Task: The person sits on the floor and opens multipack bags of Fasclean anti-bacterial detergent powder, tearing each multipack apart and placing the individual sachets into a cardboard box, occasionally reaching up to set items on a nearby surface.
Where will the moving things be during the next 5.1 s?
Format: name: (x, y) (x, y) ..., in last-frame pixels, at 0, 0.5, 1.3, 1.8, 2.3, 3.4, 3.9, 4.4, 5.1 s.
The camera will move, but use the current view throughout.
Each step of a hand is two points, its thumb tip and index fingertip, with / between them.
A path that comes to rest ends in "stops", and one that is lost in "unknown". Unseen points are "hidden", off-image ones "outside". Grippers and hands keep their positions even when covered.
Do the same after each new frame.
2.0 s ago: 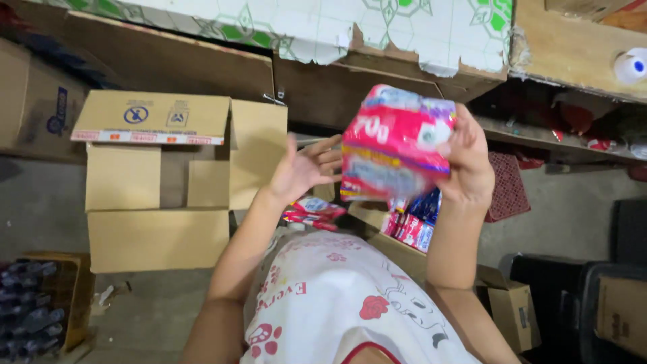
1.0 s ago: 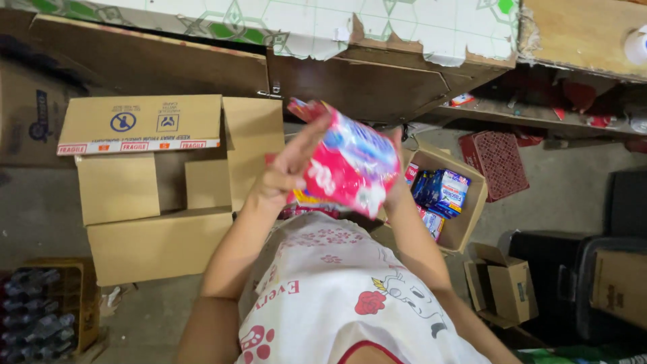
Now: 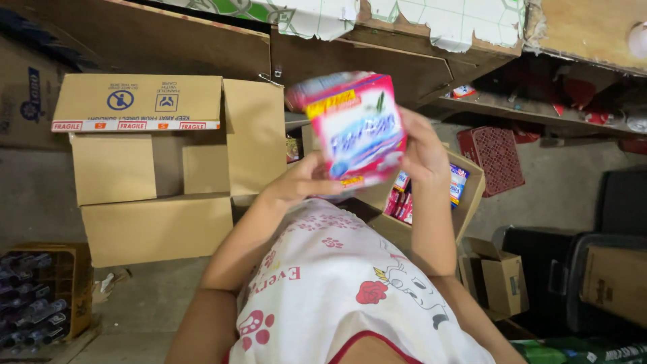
pink Fasclean detergent sachet bundle: (354, 131) (346, 133) (371, 129) (370, 134) (365, 124) (332, 99) (346, 119) (350, 115) (356, 120)
left hand: (337, 187)/(351, 157) (311, 93)/(344, 94) (356, 155)/(374, 151) (359, 162)/(364, 170) (356, 157)/(356, 171) (340, 123)/(343, 112) (328, 129)/(347, 116) (341, 136)/(354, 122) (333, 129)/(352, 116)
right hand: (414, 117)/(377, 106) (379, 185)/(372, 168) (376, 158)/(389, 140) (378, 162)/(384, 155) (379, 157)/(389, 148) (376, 156)/(379, 152) (362, 140)/(371, 131) (374, 144)/(376, 141) (363, 156)/(370, 148)

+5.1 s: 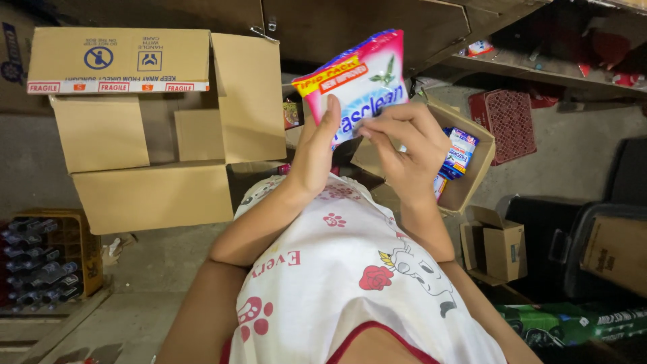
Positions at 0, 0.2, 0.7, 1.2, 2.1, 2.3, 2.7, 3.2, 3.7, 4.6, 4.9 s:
pink Fasclean detergent sachet bundle: (356, 86) (360, 91) (359, 91) (364, 95) (361, 96) (363, 96) (340, 91) (351, 95) (353, 88) (331, 83) (347, 93)
small piece of clear tape: hidden hidden hidden hidden hidden hidden (383, 125) (369, 117) (362, 115) (399, 82) (430, 47)
left hand: (330, 98)/(352, 81) (333, 97)/(357, 80) (338, 94)/(369, 89) (341, 94)/(372, 93) (340, 91)/(369, 97) (339, 88)/(369, 99) (308, 76)/(343, 72) (325, 81)/(355, 79) (336, 88)/(365, 85) (291, 61)/(328, 56) (281, 44)/(342, 51)
right hand: (363, 129)/(372, 120) (362, 132)/(366, 126) (372, 130)/(362, 121) (370, 131)/(363, 124) (371, 129)/(366, 117) (376, 125)/(367, 121) (399, 120)/(393, 118) (380, 112)/(376, 109) (365, 114)/(369, 108) (373, 125)/(404, 94) (357, 133)/(427, 52)

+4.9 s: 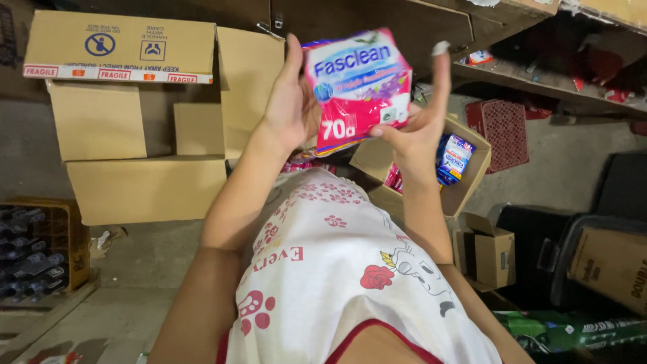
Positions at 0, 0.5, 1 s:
pink Fasclean detergent sachet bundle: (356, 91) (366, 101) (355, 117)
small piece of clear tape: (441, 48) (489, 23) (437, 87)
left hand: (292, 39)/(352, 48) (350, 135)/(361, 119) (346, 103)/(366, 97)
right hand: (365, 130)/(437, 53) (390, 82)/(482, 34) (369, 130)/(442, 93)

